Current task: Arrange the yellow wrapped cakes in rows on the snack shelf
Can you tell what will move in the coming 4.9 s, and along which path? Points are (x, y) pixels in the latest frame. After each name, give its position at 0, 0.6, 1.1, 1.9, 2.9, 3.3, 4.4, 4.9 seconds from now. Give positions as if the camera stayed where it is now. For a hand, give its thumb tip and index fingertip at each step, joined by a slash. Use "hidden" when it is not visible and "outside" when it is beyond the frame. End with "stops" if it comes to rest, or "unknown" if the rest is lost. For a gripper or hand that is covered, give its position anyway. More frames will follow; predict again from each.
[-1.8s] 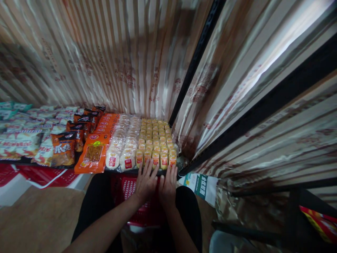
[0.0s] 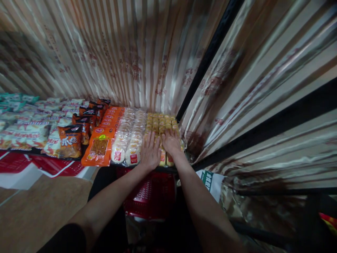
left hand: (161, 150)/(161, 137) (159, 138)/(157, 130) (160, 134)/(158, 128) (161, 164)/(160, 152) (167, 176)/(169, 166) (169, 175)/(171, 166) (164, 177)/(166, 167) (156, 174)/(159, 164)
right hand: (164, 135)/(166, 129) (163, 131)/(163, 127) (162, 130)/(163, 125) (166, 159)/(167, 147) (171, 172)/(177, 162) (171, 172)/(178, 162) (167, 177)/(173, 166) (158, 175)/(161, 163)

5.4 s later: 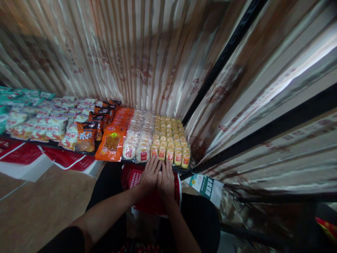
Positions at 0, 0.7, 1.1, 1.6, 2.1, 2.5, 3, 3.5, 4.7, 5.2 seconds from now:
left hand: (159, 173)/(162, 163) (157, 174)/(160, 163) (159, 174)/(163, 163) (168, 167)/(171, 154) (169, 164)/(170, 153) (170, 164)/(170, 153) (169, 164)/(170, 153) (170, 163)/(170, 153) (135, 163)/(136, 152) (133, 163)/(133, 151)
right hand: (161, 173)/(163, 162) (159, 171)/(161, 162) (174, 167)/(180, 158) (174, 158)/(187, 151) (172, 155)/(186, 149) (173, 155)/(184, 148) (173, 155)/(183, 148) (173, 155)/(183, 148) (137, 164)/(141, 153) (136, 164)/(139, 154)

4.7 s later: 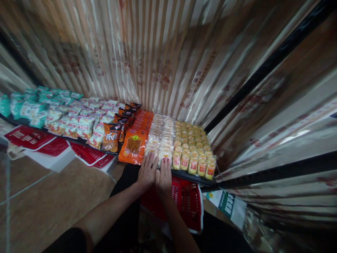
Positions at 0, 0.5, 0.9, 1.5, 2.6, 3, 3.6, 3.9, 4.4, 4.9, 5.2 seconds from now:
left hand: (156, 169)/(158, 158) (154, 169)/(155, 157) (138, 151)/(138, 142) (138, 153)/(137, 141) (136, 155)/(136, 144) (135, 155)/(136, 145) (135, 154)/(137, 144) (136, 150)/(138, 141) (139, 144)/(141, 137) (142, 143)/(142, 136) (141, 143)/(144, 136)
right hand: (158, 171)/(163, 160) (158, 171)/(163, 161) (140, 163)/(144, 151) (136, 140)/(136, 133) (131, 145)/(131, 137) (132, 151)/(133, 144) (133, 154)/(134, 147) (134, 152)/(136, 145) (133, 153)/(137, 144) stops

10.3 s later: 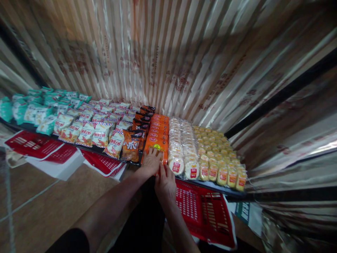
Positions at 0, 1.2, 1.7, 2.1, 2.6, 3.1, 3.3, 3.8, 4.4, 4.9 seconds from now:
left hand: (160, 161)/(162, 154) (160, 160)/(161, 151) (161, 158)/(162, 149) (161, 157)/(161, 149) (162, 157)/(162, 149) (162, 157)/(162, 149) (162, 157)/(161, 149) (178, 172)/(179, 160) (194, 182)/(198, 169) (210, 189)/(215, 178)
right hand: (159, 174)/(160, 164) (162, 177)/(162, 170) (163, 178)/(163, 171) (163, 177)/(163, 171) (164, 175)/(164, 170) (164, 177)/(163, 170) (171, 175)/(172, 166) (186, 171)/(190, 161) (210, 179)/(218, 169) (225, 179)/(237, 174)

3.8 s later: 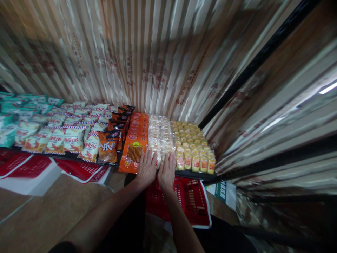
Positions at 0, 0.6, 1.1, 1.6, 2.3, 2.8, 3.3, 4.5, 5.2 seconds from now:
left hand: (156, 165)/(156, 153) (170, 172)/(173, 159) (185, 175)/(189, 165) (187, 174)/(191, 164) (195, 167)/(194, 161) (197, 167)/(198, 157) (206, 171)/(209, 162) (203, 177)/(205, 166) (192, 183)/(193, 171)
right hand: (163, 163)/(166, 153) (184, 166)/(190, 157) (197, 165)/(207, 158) (197, 164)/(204, 156) (181, 144)/(178, 138) (201, 142)/(200, 136) (214, 165)/(219, 157) (213, 168)/(219, 160) (205, 178)/(212, 168)

